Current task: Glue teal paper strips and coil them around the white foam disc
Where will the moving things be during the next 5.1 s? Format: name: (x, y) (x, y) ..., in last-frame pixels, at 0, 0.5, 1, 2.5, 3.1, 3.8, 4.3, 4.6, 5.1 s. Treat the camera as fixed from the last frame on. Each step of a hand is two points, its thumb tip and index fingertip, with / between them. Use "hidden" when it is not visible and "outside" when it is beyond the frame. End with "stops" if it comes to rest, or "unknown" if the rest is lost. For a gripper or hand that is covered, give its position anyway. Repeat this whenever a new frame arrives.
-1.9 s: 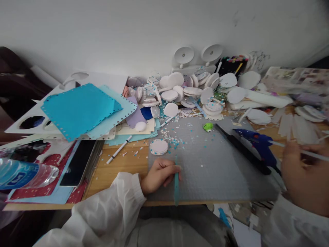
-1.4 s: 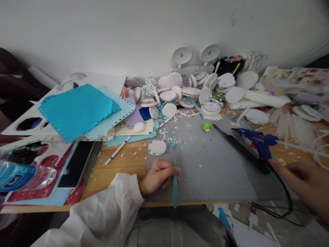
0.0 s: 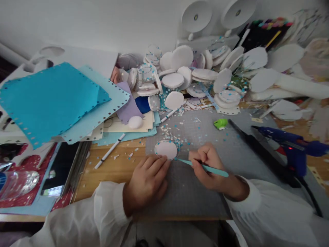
teal tweezers: (204, 167) (200, 171) (197, 173) (198, 177) (219, 150) (220, 145) (207, 146) (206, 146) (203, 146)
white foam disc with wire loop and teal bits: (166, 150) (163, 143) (163, 142) (163, 141) (163, 144) (166, 153) (163, 154) (164, 156) (162, 154)
left hand: (165, 176)/(173, 163) (162, 174)/(171, 161) (160, 172)/(171, 160) (161, 171)/(171, 160) (162, 174)/(171, 160) (163, 169)/(168, 164) (158, 164)/(162, 164) (153, 165)/(155, 164) (159, 161)/(158, 157)
right hand: (193, 158)/(202, 162) (189, 164)/(200, 166) (189, 166)/(197, 171) (192, 170)/(198, 176) (209, 141)/(221, 147) (212, 136)/(221, 142) (214, 139)/(218, 141) (211, 140)/(215, 142) (207, 141)/(211, 143)

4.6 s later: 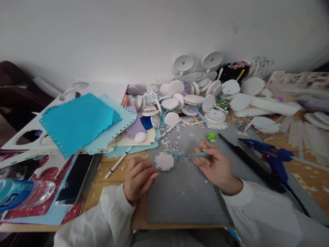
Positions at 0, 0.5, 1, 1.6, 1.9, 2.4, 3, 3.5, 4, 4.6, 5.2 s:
teal tweezers: (199, 155) (197, 155) (193, 175) (194, 170) (193, 171) (194, 172) (198, 167) (195, 166) (195, 168) (194, 165) (196, 162)
white foam disc with wire loop and teal bits: (164, 161) (164, 162) (161, 180) (167, 176) (168, 177) (166, 188) (169, 163) (168, 173) (170, 180) (167, 172) (170, 170)
left hand: (156, 172)/(158, 171) (161, 170)/(160, 166) (162, 178)/(151, 179) (163, 177)/(155, 176) (164, 179)/(152, 180) (167, 181)/(149, 183) (167, 183)/(157, 149) (174, 192)/(169, 160) (174, 202)/(174, 168) (174, 192)/(167, 159) (174, 193)/(168, 155)
right hand: (202, 150)/(206, 152) (199, 151)/(204, 153) (185, 161)/(189, 169) (178, 171)/(182, 174) (177, 166)/(182, 173) (179, 167)/(180, 176) (184, 161)/(189, 166) (182, 170)/(184, 172) (178, 175)/(183, 176) (178, 167)/(183, 172) (180, 163)/(188, 170)

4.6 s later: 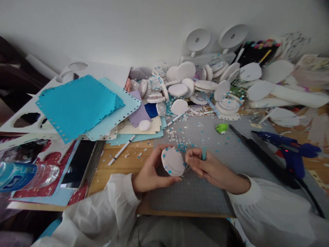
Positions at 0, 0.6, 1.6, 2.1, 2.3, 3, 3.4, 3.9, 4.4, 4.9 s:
teal tweezers: (204, 156) (205, 152) (206, 153) (209, 152) (209, 156) (208, 153) (204, 157) (202, 166) (206, 170) (214, 151)
white foam disc with wire loop and teal bits: (173, 162) (176, 160) (178, 162) (162, 144) (163, 146) stops
left hand: (181, 182)/(174, 148) (181, 183)/(174, 145) (182, 185)/(176, 148) (166, 157)/(161, 135) (166, 157)/(163, 135) (151, 156)/(148, 148) (187, 164)/(184, 162) (182, 170)/(176, 173) (186, 183)/(178, 182) (179, 172)/(176, 183)
right hand: (186, 157)/(190, 163) (188, 153)/(195, 161) (188, 156)/(196, 163) (213, 135)/(206, 147) (209, 138)/(206, 154) (204, 150)/(203, 153) (209, 155)/(206, 158) (201, 171)/(200, 172) (205, 179)/(205, 181) (223, 143)/(226, 147)

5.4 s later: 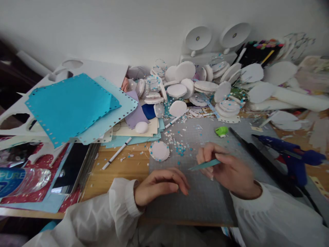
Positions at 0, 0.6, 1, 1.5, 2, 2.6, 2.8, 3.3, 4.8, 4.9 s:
teal tweezers: (206, 165) (223, 174) (225, 165) (211, 165) (204, 159) (209, 182) (210, 183) (211, 183) (212, 174) (212, 174)
left hand: (180, 187)/(189, 197) (180, 187)/(168, 202) (179, 202)/(181, 209) (173, 190)/(170, 198) (173, 188)/(162, 194) (181, 174)/(184, 182) (180, 172)/(182, 185) (181, 172)/(183, 185) (181, 176)/(179, 183) (181, 179)/(179, 186)
right hand: (215, 154)/(210, 163) (214, 168)/(216, 174) (209, 159)/(216, 155) (199, 158)/(203, 159) (195, 155)/(199, 156) (199, 178)/(211, 180) (199, 178)/(211, 181) (202, 177)/(213, 180) (205, 169)/(214, 170) (204, 169)/(215, 170)

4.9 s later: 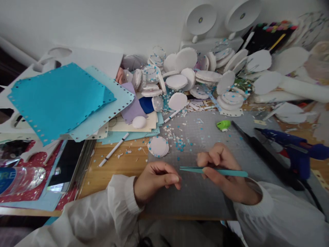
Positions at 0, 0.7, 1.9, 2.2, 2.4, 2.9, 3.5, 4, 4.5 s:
blue hot glue gun: (296, 146) (296, 146) (296, 146) (296, 146) (278, 145) (244, 142) (212, 140) (212, 151) (212, 150)
teal tweezers: (214, 172) (213, 177) (182, 198) (178, 204) (178, 202) (175, 203) (171, 194) (171, 187) (172, 188)
left hand: (181, 177)/(179, 183) (183, 185)/(178, 186) (182, 181)/(173, 191) (181, 184)/(168, 192) (182, 184)/(169, 192) (181, 183)/(165, 190) (178, 179)/(163, 186) (178, 177)/(163, 184) (179, 176)/(163, 184)
right hand: (206, 166)/(217, 167) (205, 172)/(216, 173) (194, 190)/(195, 199) (303, 186)/outside unknown

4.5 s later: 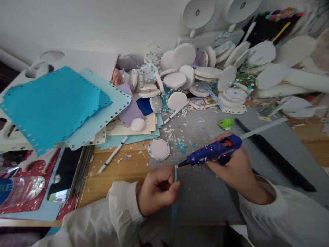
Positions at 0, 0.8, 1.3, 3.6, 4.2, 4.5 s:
blue hot glue gun: (216, 151) (215, 151) (216, 151) (297, 139) stops
teal tweezers: (175, 196) (175, 196) (175, 197) (181, 209) (206, 201) (217, 185)
left hand: (182, 183)/(165, 191) (181, 183)/(164, 191) (180, 184)/(165, 192) (184, 186)/(167, 197) (171, 196)/(174, 179) (167, 193)/(169, 171)
right hand: (206, 155)/(214, 143) (206, 155)/(213, 144) (206, 155)/(213, 143) (252, 216)/(263, 205) (200, 190)/(203, 207) (202, 173)/(211, 181)

